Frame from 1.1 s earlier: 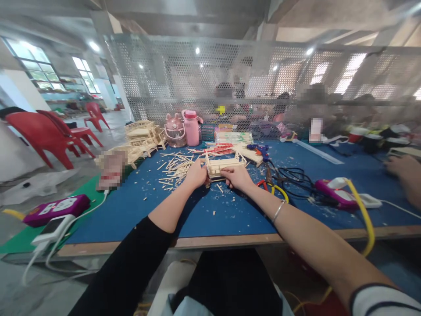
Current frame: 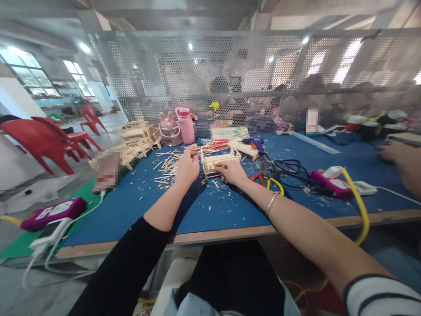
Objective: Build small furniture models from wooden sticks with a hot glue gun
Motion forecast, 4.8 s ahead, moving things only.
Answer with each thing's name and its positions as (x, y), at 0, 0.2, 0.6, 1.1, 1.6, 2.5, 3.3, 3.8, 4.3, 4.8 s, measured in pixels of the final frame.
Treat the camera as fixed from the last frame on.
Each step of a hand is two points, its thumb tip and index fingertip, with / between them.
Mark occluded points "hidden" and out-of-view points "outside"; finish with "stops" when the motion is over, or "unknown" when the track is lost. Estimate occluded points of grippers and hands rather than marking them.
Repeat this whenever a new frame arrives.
short wooden stick: (198, 152) (200, 156) (200, 156) hidden hidden hidden (211, 164) (204, 162) (208, 160) (213, 159)
left hand: (196, 157)/(199, 151) (198, 159)/(202, 146) (197, 161)/(202, 147) (204, 169)/(211, 146) (205, 168)/(211, 147) (207, 163)/(210, 160) (207, 166)/(208, 148) (199, 165)/(206, 145) (209, 164)/(210, 147) (209, 163)/(210, 150)
right hand: (215, 168)/(213, 170) (216, 168)/(213, 170) (216, 169)/(214, 171) (217, 169)/(214, 171) (216, 169)/(214, 171) (215, 168)/(213, 171) (211, 169)/(210, 171) (208, 168)/(209, 171) (210, 166)/(212, 169) (233, 155)/(230, 150)

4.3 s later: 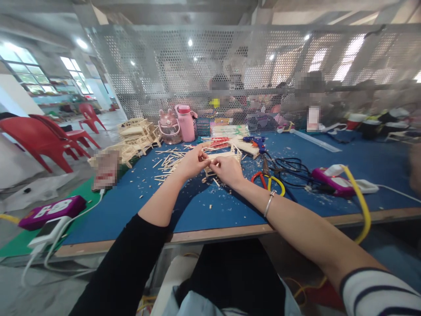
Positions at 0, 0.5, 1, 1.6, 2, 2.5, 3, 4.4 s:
short wooden stick: (209, 159) (214, 157) (219, 156) hidden hidden hidden hidden hidden
left hand: (210, 162)/(210, 145) (210, 161)/(211, 148) (213, 159)/(214, 158) (219, 162)/(220, 162) (212, 153)/(213, 147) (205, 159)/(209, 140) (212, 162)/(214, 143) (212, 160)/(214, 145)
right hand: (211, 164)/(213, 167) (235, 153)/(231, 148) (222, 159)/(219, 157) (217, 165)/(217, 169) (217, 163)/(216, 166) stops

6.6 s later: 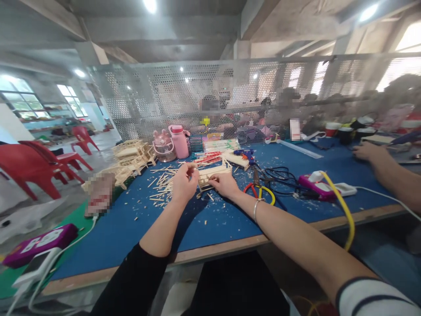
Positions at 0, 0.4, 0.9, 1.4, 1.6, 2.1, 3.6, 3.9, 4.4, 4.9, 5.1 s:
red and yellow handled scissors: (259, 189) (259, 189) (259, 189) (259, 189) (259, 189) (255, 190) (233, 195) stops
short wooden stick: hidden hidden hidden (215, 177) (216, 178) (217, 182) (220, 181) stops
left hand: (196, 172)/(197, 167) (205, 180)/(205, 168) (204, 174)/(204, 171) (216, 178)/(215, 179) (218, 178)/(217, 179) (224, 185)/(221, 185) (221, 178)/(220, 188) (221, 178)/(219, 189) (221, 179)/(221, 189) stops
right hand: (209, 181)/(208, 182) (208, 181)/(208, 182) (211, 181)/(208, 180) (217, 178)/(216, 180) (217, 180)/(215, 182) (258, 196)/(258, 186) (225, 200)/(223, 194) (226, 200)/(223, 197) (227, 198)/(224, 194) (233, 202)/(235, 204) (234, 202)/(235, 202)

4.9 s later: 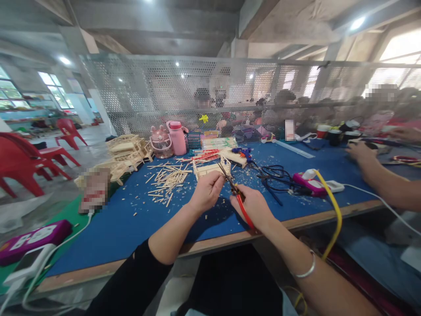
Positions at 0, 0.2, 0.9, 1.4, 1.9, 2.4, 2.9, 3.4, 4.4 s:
red and yellow handled scissors: (236, 192) (236, 191) (238, 189) (238, 187) (238, 187) (242, 182) (237, 185) (237, 187) (237, 189)
right hand: (234, 197)/(235, 199) (234, 197)/(235, 197) (237, 194)/(241, 203) (237, 193)/(237, 195) (238, 193)/(241, 199) (237, 188)/(235, 188) (233, 189)/(228, 194) (232, 194)/(227, 193) (233, 194)/(226, 194)

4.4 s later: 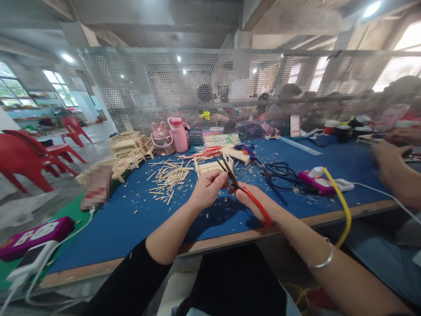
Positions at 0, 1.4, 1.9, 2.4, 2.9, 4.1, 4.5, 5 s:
red and yellow handled scissors: (239, 187) (240, 189) (257, 168) (246, 165) (252, 159) (224, 180) stops
short wooden stick: (227, 175) (228, 175) (224, 173) (227, 174) (219, 170) (213, 160) (216, 163) (216, 162)
left hand: (227, 173)/(226, 186) (229, 176)/(225, 187) (223, 168)/(223, 189) (227, 170)/(225, 191) (219, 166)/(224, 169) (213, 160)/(212, 168) (217, 164)/(215, 172) (217, 165)/(215, 172)
right hand: (235, 192)/(227, 192) (239, 196)/(234, 200) (240, 175)/(242, 175) (229, 175)/(233, 168) (234, 168)/(238, 164) (221, 184)/(217, 190) (226, 183)/(219, 190) (226, 183)/(220, 190)

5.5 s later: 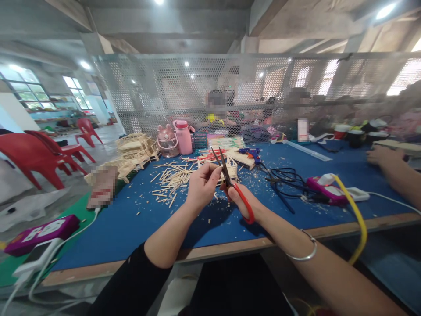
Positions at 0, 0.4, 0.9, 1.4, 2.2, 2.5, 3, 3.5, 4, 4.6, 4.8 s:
wooden stick furniture model: (220, 171) (220, 171) (220, 171) (220, 171) (220, 171) (220, 171) (220, 171) (220, 172) (210, 175) (212, 174) (214, 174)
red and yellow handled scissors: (230, 184) (231, 184) (231, 184) (257, 173) (252, 198) stops
short wooden stick: (221, 167) (222, 168) (221, 167) (201, 159) (211, 168) (214, 171) (218, 176) (213, 174) (210, 173) hidden hidden
left hand: (221, 169)/(219, 177) (223, 171)/(221, 177) (221, 170)/(220, 176) (200, 160)/(201, 165) (197, 167)/(198, 172) (214, 173)/(216, 178) (219, 178)/(220, 193) (204, 161)/(211, 159) (204, 178)/(210, 161) (206, 179)/(213, 163) (209, 179)/(215, 163)
right hand: (228, 189)/(222, 193) (229, 189)/(221, 192) (227, 189)/(226, 196) (249, 172)/(250, 186) (249, 156)/(256, 165) (214, 173)/(210, 172) (218, 175)/(219, 177) (217, 180)/(217, 182) (217, 179)/(212, 174) (215, 177)/(214, 179) (214, 178)/(213, 179)

